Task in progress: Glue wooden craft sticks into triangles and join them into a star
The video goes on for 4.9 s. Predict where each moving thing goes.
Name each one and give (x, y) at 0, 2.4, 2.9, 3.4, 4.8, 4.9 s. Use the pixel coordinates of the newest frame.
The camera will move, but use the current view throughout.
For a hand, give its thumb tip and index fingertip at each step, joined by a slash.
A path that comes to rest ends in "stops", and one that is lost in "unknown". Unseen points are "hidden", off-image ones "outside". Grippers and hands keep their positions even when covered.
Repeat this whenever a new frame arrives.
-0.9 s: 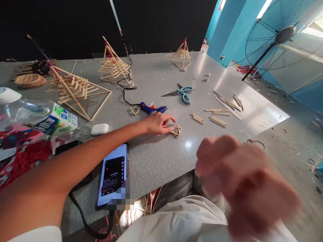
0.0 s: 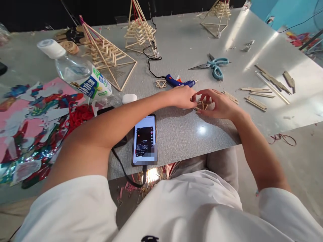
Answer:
small wooden stick triangle: (202, 107) (199, 105) (200, 106) (195, 106) (198, 111) (200, 102)
right hand: (198, 113)/(196, 97) (201, 110)/(196, 97) (199, 112)/(196, 96) (192, 113)/(193, 99) (196, 117)/(195, 101) (203, 107)/(201, 92)

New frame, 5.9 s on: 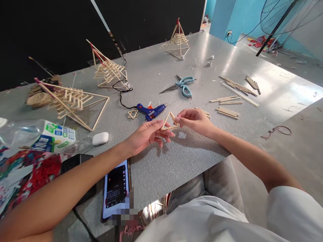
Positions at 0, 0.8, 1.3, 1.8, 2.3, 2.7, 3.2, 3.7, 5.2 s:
small wooden stick triangle: (169, 124) (168, 122) (166, 126) (166, 127) (164, 127) (163, 128) (128, 107) (137, 114) (168, 111)
small wooden stick triangle: (171, 122) (169, 121) (169, 122) (172, 114) (170, 117) (170, 122) (163, 128) stops
blue hot glue gun: (152, 111) (152, 111) (152, 111) (152, 111) (152, 111) (152, 111) (153, 113) (163, 94) (195, 94)
left hand: (166, 120)/(169, 128) (164, 122)/(165, 131) (164, 124)/(166, 133) (167, 127)/(163, 131) (163, 122)/(164, 127) (166, 125)/(166, 130) (132, 106)/(134, 120) (139, 112)/(138, 127) (177, 118)/(167, 117)
right hand: (172, 121)/(176, 122) (174, 119)/(173, 121) (175, 124)/(173, 122) (177, 117)/(178, 112) (173, 121)/(176, 117) (174, 124)/(174, 123) (146, 106)/(145, 111) (167, 84)/(162, 88) (178, 106)/(188, 102)

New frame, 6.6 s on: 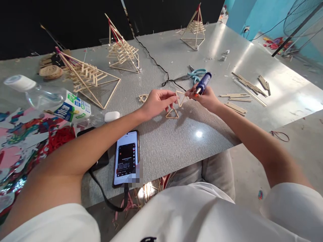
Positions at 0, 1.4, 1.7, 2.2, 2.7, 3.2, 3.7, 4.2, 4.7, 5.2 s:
blue hot glue gun: (202, 85) (203, 95) (203, 95) stops
left hand: (178, 98)/(179, 100) (177, 99)/(176, 100) (177, 100)/(176, 102) (179, 102)/(176, 105) (179, 102)/(176, 106) (179, 101)/(176, 104) (179, 101)/(175, 104) (180, 102)/(177, 105) stops
right hand: (184, 96)/(194, 94) (197, 98)/(200, 88) stops

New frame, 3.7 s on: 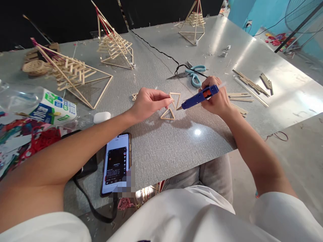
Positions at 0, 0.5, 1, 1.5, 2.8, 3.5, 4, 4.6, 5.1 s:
blue hot glue gun: (199, 97) (199, 97) (200, 97) (199, 97) (202, 98) (202, 93) stops
left hand: (174, 102)/(170, 105) (175, 103)/(172, 106) (174, 102)/(172, 105) (176, 105)/(174, 106) (173, 100)/(173, 99) (177, 103)/(177, 103) (175, 99)/(176, 101) (175, 97)/(171, 98) (176, 98)/(172, 99)

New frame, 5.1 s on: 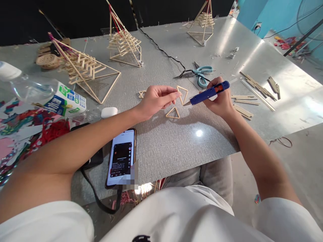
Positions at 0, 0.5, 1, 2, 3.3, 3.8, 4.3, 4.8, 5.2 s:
small wooden stick triangle: (182, 93) (183, 90) (177, 112) (175, 112) (176, 112) stops
blue hot glue gun: (208, 93) (212, 89) (211, 90) (197, 105) (198, 105) (198, 104) (199, 103) (199, 102) (207, 93)
left hand: (182, 97)/(179, 98) (177, 93)/(179, 96) (174, 111)/(172, 114) (172, 113)/(169, 117) (175, 110)/(173, 114) (175, 109)/(173, 112) stops
right hand: (197, 98)/(205, 89) (202, 93)/(209, 87) (203, 97)/(208, 90) (195, 108)/(198, 101) (193, 107)/(198, 101) (195, 106)/(199, 100) (195, 105)/(199, 100) (196, 106)/(200, 99) (194, 100)/(204, 95)

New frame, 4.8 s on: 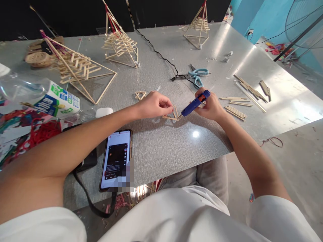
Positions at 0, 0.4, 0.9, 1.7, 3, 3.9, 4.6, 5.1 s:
small wooden stick triangle: (174, 112) (173, 111) (180, 108) (184, 106) (173, 89) (174, 83) stops
blue hot glue gun: (195, 104) (203, 95) (203, 96) (206, 95) (214, 77) (205, 88) (201, 91) (199, 92)
left hand: (173, 110)/(171, 113) (174, 109)/(171, 112) (178, 106)/(177, 109) (178, 107)/(181, 109) (168, 93)/(169, 92) (171, 91)/(171, 91) (174, 94)/(173, 96) (174, 93)/(173, 97)
right hand: (193, 107)/(196, 100) (191, 102)/(200, 97) (184, 104)/(189, 101) (184, 106)/(192, 102) (202, 92)/(206, 90) (201, 93)/(205, 90) stops

